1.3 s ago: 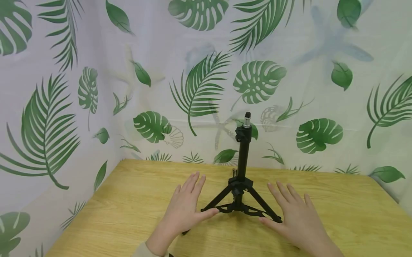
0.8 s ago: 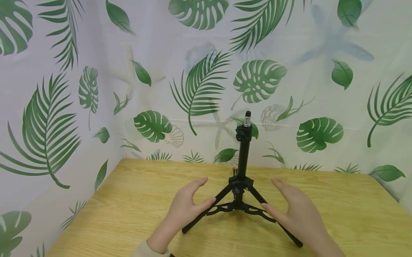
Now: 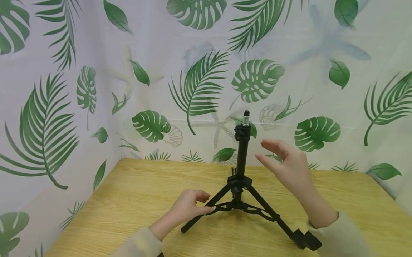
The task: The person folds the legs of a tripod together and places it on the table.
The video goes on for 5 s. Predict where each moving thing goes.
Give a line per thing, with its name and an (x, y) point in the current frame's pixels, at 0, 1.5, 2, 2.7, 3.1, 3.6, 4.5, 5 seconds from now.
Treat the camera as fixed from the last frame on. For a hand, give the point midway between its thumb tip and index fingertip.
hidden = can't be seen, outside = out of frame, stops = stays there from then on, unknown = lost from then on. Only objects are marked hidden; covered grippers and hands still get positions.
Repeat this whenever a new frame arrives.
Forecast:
left hand: (219, 197) (212, 206) (215, 201) (225, 193) (230, 191) (234, 189) stops
right hand: (261, 147) (243, 130) (242, 135) (241, 136) (242, 135) (242, 135) (253, 181) (251, 191)

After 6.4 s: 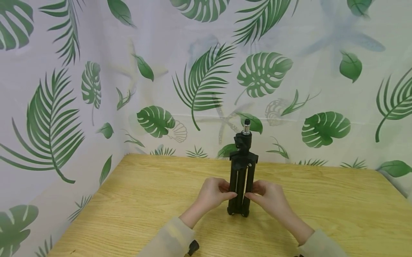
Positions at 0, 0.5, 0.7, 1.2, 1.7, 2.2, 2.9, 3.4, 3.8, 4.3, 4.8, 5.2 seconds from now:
left hand: (239, 187) (237, 184) (237, 182) (237, 179) (235, 176) (236, 186) (237, 185) (237, 184) (237, 185) (235, 175) (242, 127) (248, 125)
right hand: (249, 186) (261, 179) (259, 178) (252, 179) (252, 181) (251, 183) (248, 183) (247, 183) (247, 195) (246, 198) stops

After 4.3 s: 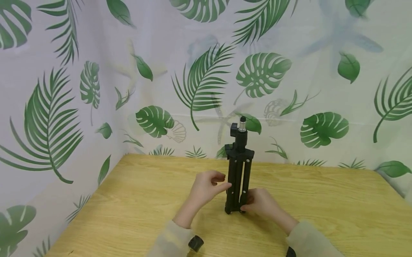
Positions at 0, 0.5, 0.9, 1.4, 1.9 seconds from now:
black folding tripod: (238, 171) (239, 171) (239, 171) (235, 177) (237, 196)
left hand: (234, 175) (242, 127) (247, 125) (211, 140) (198, 182)
right hand: (245, 198) (244, 198) (245, 198) (265, 193) (278, 192)

